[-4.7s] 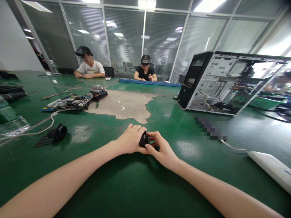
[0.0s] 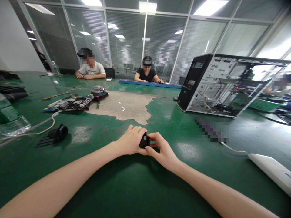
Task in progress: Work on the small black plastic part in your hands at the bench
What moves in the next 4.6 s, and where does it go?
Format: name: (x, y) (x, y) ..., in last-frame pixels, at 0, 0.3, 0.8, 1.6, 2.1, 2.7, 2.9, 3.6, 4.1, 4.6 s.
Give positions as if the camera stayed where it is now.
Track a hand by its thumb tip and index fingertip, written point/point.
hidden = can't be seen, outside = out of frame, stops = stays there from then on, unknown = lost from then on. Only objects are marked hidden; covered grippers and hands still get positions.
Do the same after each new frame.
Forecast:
right hand: (148, 148)/(146, 139) (150, 144)/(149, 140) (149, 144)/(149, 140) (148, 145)/(149, 137) (150, 141)/(152, 136) (146, 145)/(149, 139) stops

